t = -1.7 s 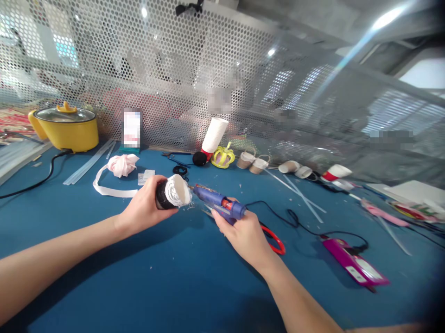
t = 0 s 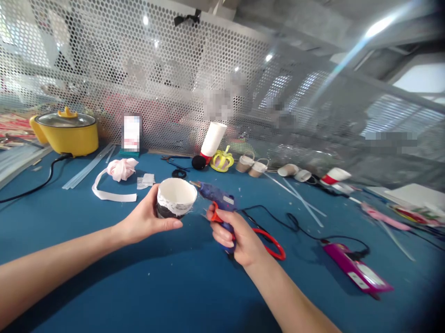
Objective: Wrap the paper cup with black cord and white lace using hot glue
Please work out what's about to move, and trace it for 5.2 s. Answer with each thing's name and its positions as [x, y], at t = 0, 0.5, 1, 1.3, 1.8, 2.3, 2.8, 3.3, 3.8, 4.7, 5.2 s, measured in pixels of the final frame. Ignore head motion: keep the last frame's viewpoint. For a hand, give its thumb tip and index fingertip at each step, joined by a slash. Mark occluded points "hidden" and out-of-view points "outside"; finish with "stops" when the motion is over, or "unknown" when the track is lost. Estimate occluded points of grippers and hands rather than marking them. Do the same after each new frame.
paper cup with black cord and white lace: [175, 199] [175, 199] [177, 204] [178, 207] [178, 208] [178, 209] [178, 210] [174, 201] [173, 199] [176, 204] [174, 200]
blue hot glue gun: [219, 203] [223, 205] [224, 203] [231, 201] [227, 202] [227, 205] [227, 204] [234, 199] [226, 203] [227, 205] [224, 200]
left hand: [181, 221]/[174, 189] [179, 217]/[170, 189] [178, 224]/[173, 195] [178, 229]/[176, 197] [178, 234]/[180, 198] [179, 232]/[177, 199] [178, 233]/[177, 199] [174, 219]/[172, 188] [177, 218]/[168, 188] [176, 224]/[172, 189] [176, 219]/[169, 189]
right hand: [214, 211]/[209, 213] [212, 213]/[221, 232] [215, 216]/[220, 225] [221, 211]/[220, 217] [219, 212]/[217, 217] [218, 216]/[221, 223] [218, 216]/[221, 223] [224, 209]/[219, 206] [213, 212]/[209, 217] [218, 214]/[220, 227] [217, 208]/[212, 208]

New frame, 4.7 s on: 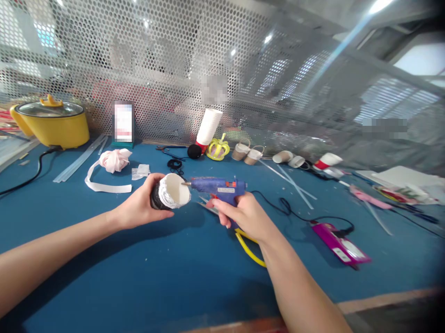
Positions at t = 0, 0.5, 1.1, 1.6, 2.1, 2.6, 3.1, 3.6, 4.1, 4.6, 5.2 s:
blue hot glue gun: [222, 191] [219, 186] [217, 188] [222, 191] [222, 194] [231, 186] [226, 192] [223, 192] [225, 193] [229, 185] [210, 191]
left hand: [172, 212]/[167, 178] [171, 207]/[164, 177] [171, 206]/[163, 177] [170, 210]/[165, 182] [169, 218]/[169, 188] [167, 211]/[172, 179] [169, 206]/[163, 178] [170, 208]/[166, 181] [169, 206]/[164, 179] [171, 208]/[165, 175] [171, 213]/[168, 176]
right hand: [212, 200]/[215, 212] [211, 194]/[207, 194] [207, 197]/[203, 199] [210, 200]/[215, 217] [216, 205]/[215, 213] [220, 196]/[216, 195] [213, 199]/[218, 212] [213, 200]/[216, 210] [214, 200]/[220, 212] [218, 192]/[214, 195] [208, 199]/[203, 200]

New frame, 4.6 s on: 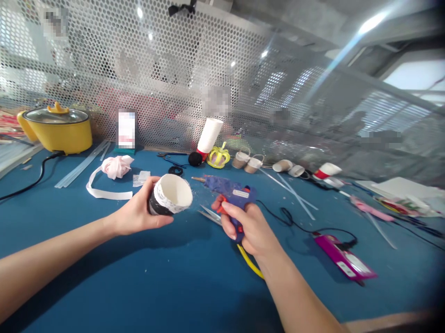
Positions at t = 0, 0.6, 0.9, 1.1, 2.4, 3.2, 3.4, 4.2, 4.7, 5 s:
blue hot glue gun: [231, 194] [211, 200] [212, 200] [210, 201] [235, 196] [233, 196] [217, 197] [216, 203] [224, 202] [227, 201]
right hand: [220, 202]/[215, 204] [209, 208]/[204, 209] [210, 208]/[204, 209] [209, 209]/[203, 210] [222, 204]/[220, 210] [219, 205]/[217, 213] [213, 206]/[210, 209] [206, 212]/[214, 230] [212, 211]/[220, 231] [214, 210]/[221, 229]

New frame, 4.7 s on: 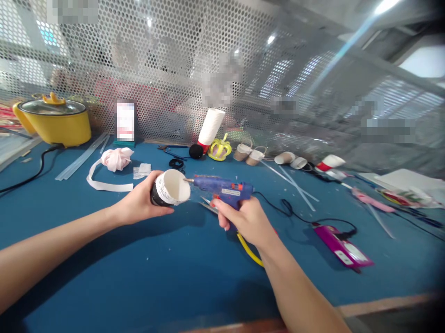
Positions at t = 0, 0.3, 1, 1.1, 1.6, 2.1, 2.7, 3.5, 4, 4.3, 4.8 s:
blue hot glue gun: [225, 192] [228, 191] [228, 191] [224, 194] [229, 192] [232, 186] [219, 194] [225, 195] [231, 192] [227, 193] [223, 196]
left hand: [173, 209]/[168, 177] [169, 204]/[169, 169] [168, 202]/[169, 176] [169, 202]/[168, 175] [168, 200]/[162, 173] [174, 204]/[172, 176] [177, 205]/[178, 184] [171, 201]/[162, 174] [167, 201]/[166, 171] [169, 207]/[169, 179] [167, 200]/[167, 171]
right hand: [212, 201]/[221, 221] [215, 200]/[221, 219] [216, 201]/[221, 215] [215, 202]/[221, 217] [217, 200]/[223, 219] [220, 195]/[216, 199] [208, 201]/[204, 206] [212, 204]/[215, 217] [217, 200]/[217, 214] [214, 201]/[218, 215] [214, 207]/[216, 216]

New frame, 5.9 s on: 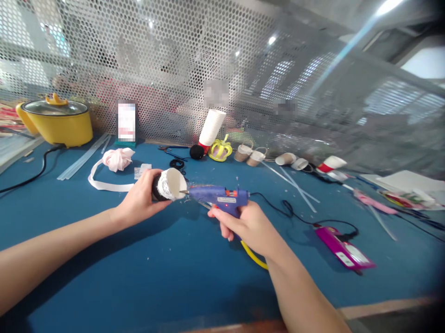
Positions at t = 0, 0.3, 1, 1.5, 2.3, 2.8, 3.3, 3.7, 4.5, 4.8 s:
paper cup with black cord and white lace: [169, 185] [166, 181] [158, 158] [166, 164] [175, 179] stops
blue hot glue gun: [222, 198] [229, 191] [287, 137] [213, 172] stops
small white lace scraps: [142, 171] [142, 171] [142, 171] [142, 171] [142, 171] [142, 171] [142, 171] [142, 171] [142, 146] [142, 137]
left hand: [170, 199]/[165, 175] [169, 197]/[161, 173] [166, 170]/[156, 156] [170, 176]/[163, 163] [155, 150]/[155, 147] unknown
right hand: [212, 209]/[213, 216] [219, 200]/[217, 207] [282, 139]/[285, 150] [215, 170]/[219, 178] [207, 176]/[208, 174] [204, 183]/[204, 183] [204, 185]/[204, 185] [207, 181]/[206, 181] [257, 166]/[244, 174] [257, 170]/[244, 177]

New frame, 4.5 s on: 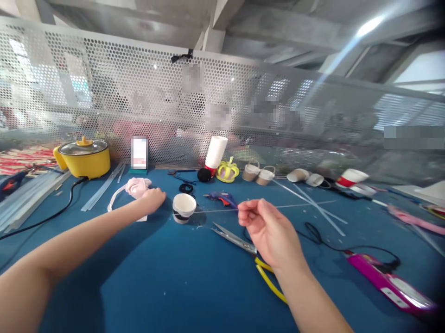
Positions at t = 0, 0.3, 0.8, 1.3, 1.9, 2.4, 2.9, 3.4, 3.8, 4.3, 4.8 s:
thin silver wire: [261, 207] [259, 210] [231, 207] [219, 205] [203, 261] [201, 269] [200, 278] [207, 286] [203, 272] [202, 262] [203, 268]
small white lace scraps: [153, 175] [152, 166] [140, 174] [115, 190] stops
left hand: [164, 202]/[164, 197] [154, 174]/[153, 168] [147, 176]/[152, 166] [172, 184]/[181, 185] [213, 246]/[207, 266] [205, 243]/[199, 243] [203, 230]/[197, 234] [205, 232]/[197, 237] [204, 234]/[197, 236] [197, 222]/[191, 224] [197, 224]/[193, 223]
right hand: [259, 197]/[248, 204] [260, 200]/[249, 206] [250, 195]/[240, 202] [240, 192]/[242, 195] [201, 222]/[196, 223] [201, 229]/[200, 238] [193, 238]/[190, 249] [196, 243]/[191, 254] [193, 243]/[193, 257] [190, 240]/[186, 251] [188, 241]/[192, 262]

